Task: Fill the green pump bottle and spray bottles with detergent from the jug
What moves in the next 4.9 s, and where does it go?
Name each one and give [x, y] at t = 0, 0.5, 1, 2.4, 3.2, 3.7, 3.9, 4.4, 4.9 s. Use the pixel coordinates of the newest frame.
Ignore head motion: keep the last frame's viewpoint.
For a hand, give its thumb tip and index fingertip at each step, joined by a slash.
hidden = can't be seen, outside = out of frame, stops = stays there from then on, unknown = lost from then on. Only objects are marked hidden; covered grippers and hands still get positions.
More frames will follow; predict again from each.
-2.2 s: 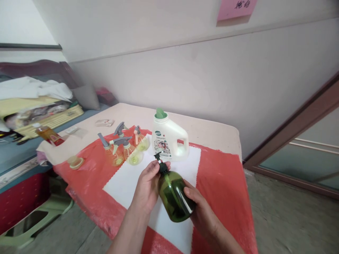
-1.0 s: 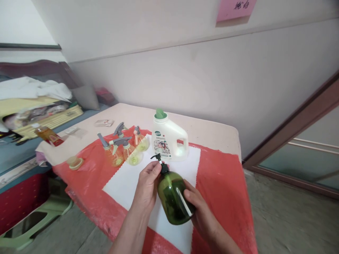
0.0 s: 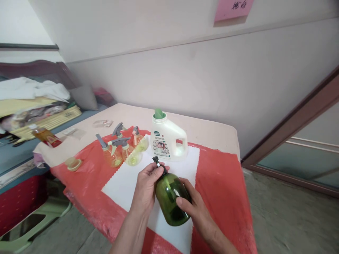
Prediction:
green pump bottle: [173, 197] [176, 200] [193, 171] [209, 152] stops
ribbed yellow spray bottle body: [133, 157] [133, 157] [133, 157] [138, 164] [171, 210] [169, 211] [166, 193] [174, 184] [152, 184]
grey and yellow spray head with tube: [121, 144] [121, 144] [121, 144] [129, 145] [154, 161] [155, 162] [146, 162] [95, 164] [100, 160]
left hand: [163, 167]/[162, 165] [165, 168]/[165, 166] [155, 162]/[158, 161] [122, 160]/[126, 159] [157, 165]/[163, 171] [159, 168]/[164, 173] [153, 163]/[157, 168] [99, 161]/[105, 168] [102, 158]/[109, 164]
right hand: [176, 198]/[173, 182] [186, 188]/[172, 182] [193, 175]/[200, 160] [131, 169]/[138, 159] [174, 200]/[160, 191] [179, 204]/[163, 186] [164, 209]/[166, 180] [169, 195]/[179, 175] [148, 194]/[157, 173]

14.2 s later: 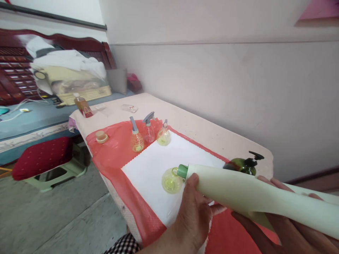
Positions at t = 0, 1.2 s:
right hand: [264, 239]/[248, 197] [262, 226]/[244, 195]

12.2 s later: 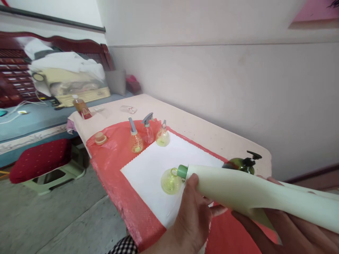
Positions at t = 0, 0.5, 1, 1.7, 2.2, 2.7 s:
white detergent jug: [254, 198] hidden hidden [208, 145] stops
grey and yellow spray head with tube: hidden [184, 176] [184, 176] [184, 176] [193, 178] [200, 185]
left hand: [194, 175]/[212, 171] [199, 175]/[203, 166] [207, 183]/[212, 187] [221, 199]/[227, 200] [198, 198]/[198, 181] [193, 193]/[200, 190]

